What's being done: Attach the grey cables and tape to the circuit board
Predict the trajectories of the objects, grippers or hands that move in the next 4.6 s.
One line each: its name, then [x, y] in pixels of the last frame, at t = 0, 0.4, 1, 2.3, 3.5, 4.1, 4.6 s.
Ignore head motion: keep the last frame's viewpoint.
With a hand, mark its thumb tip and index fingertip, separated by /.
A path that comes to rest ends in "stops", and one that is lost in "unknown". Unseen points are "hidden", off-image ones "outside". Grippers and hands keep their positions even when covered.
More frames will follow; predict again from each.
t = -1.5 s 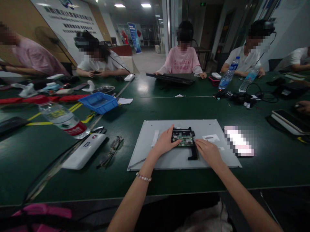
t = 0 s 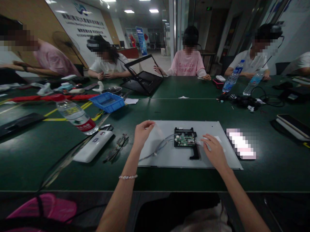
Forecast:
long white tape strip: [159, 131] [165, 143] [164, 142] [165, 144] [156, 137] stops
short white tape strip: [198, 141] [198, 141] [198, 141] [198, 142] [206, 139] [206, 141] [205, 142]
left hand: [154, 126]/[156, 126] [161, 135]/[162, 135] [163, 144]/[167, 138] [164, 143]/[166, 139] [157, 142]/[157, 142] [182, 144]/[178, 123] [179, 148]/[177, 124]
right hand: [206, 144]/[201, 141] [194, 148]/[187, 142] [166, 163]/[162, 153] [200, 145]/[196, 139] [206, 139]/[201, 134] [182, 129]/[179, 130] [199, 126]/[196, 126]

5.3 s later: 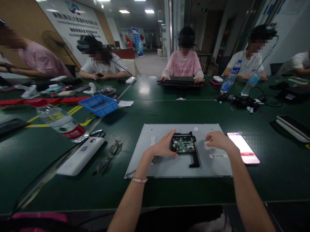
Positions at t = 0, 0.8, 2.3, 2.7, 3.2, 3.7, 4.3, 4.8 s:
right hand: [208, 143]/[207, 140] [213, 146]/[210, 145] [208, 145]/[206, 140] [211, 150]/[207, 148] [208, 154]/[206, 150] [211, 155]/[207, 152] stops

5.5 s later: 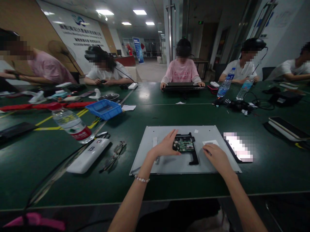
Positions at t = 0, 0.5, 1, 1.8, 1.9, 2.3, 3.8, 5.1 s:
small square white tape piece: [196, 131] [195, 131] [194, 130] [186, 133] stops
short white tape strip: [203, 148] [203, 148] [203, 148] [203, 148] [203, 148] [203, 148] [195, 145] [195, 146]
right hand: [205, 151]/[202, 149] [198, 137]/[196, 133] [195, 131]/[193, 132] [191, 134]/[188, 132] [196, 137]/[193, 133] [206, 151]/[204, 149] [198, 148]/[196, 148] [201, 150]/[195, 146]

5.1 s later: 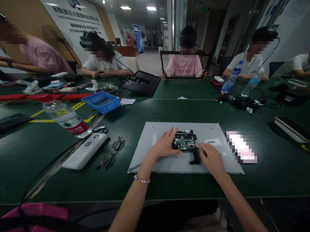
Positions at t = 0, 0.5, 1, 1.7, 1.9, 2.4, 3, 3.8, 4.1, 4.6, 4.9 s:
long white tape strip: [155, 139] [155, 142] [152, 133] [161, 145] [161, 145] [161, 145] [163, 148] [161, 144] [157, 147] [156, 143] [156, 141]
short white tape strip: [197, 145] [198, 147] [198, 147] [198, 147] [198, 147] [198, 147] [198, 147] [200, 145] [206, 145] hidden hidden
left hand: [181, 152]/[178, 128] [154, 138]/[157, 132] [150, 128]/[152, 128] [159, 141]/[159, 135] [158, 142]/[160, 137] [161, 150]/[164, 145] [165, 152]/[164, 143] [161, 152]/[164, 153] [151, 149]/[157, 147] [151, 154]/[157, 154] [156, 153]/[158, 152]
right hand: [203, 150]/[197, 145] [205, 150]/[200, 145] [206, 149]/[201, 143] [164, 166]/[160, 156] [164, 165]/[160, 158] [166, 166]/[161, 158] [182, 162]/[176, 156] [207, 148]/[202, 145] [212, 151]/[207, 146] [193, 136]/[188, 129] [185, 134]/[182, 133]

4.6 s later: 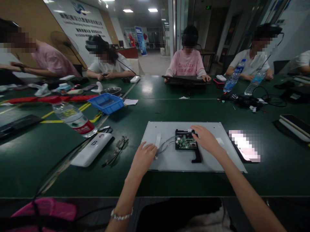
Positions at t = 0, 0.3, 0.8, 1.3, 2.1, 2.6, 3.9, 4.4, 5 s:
small square white tape piece: [189, 130] hidden hidden hidden hidden hidden hidden hidden [196, 124]
left hand: [153, 152]/[159, 152] [158, 151]/[160, 150] [182, 134]/[182, 126] [181, 137]/[181, 130] stops
right hand: [194, 135]/[190, 128] [187, 133]/[184, 131] [189, 132]/[186, 132] [190, 130]/[188, 132] [189, 130]/[188, 132] [192, 127]/[189, 126] [189, 132]/[187, 133] [190, 131]/[187, 132] [197, 125]/[195, 124]

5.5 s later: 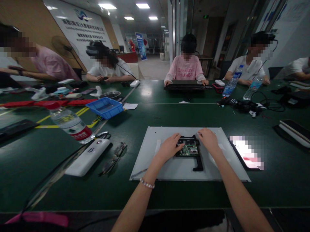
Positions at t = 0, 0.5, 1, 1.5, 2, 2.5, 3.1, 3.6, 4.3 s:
short white tape strip: hidden [209, 153] [207, 150] [201, 148] [199, 148] stops
left hand: [183, 144]/[182, 136] [192, 155]/[191, 141] [191, 156]/[191, 143] [191, 156]/[191, 142] [191, 156]/[191, 142] [191, 156]/[191, 142] [191, 156]/[192, 142] [192, 156]/[192, 142] [193, 156]/[197, 149]
right hand: [201, 134]/[198, 133] [209, 160]/[208, 151] [209, 153]/[209, 153] [205, 151]/[202, 150] [202, 154]/[198, 152] [203, 155]/[197, 150] [203, 155]/[197, 148] [204, 156]/[197, 151] [204, 156]/[198, 150]

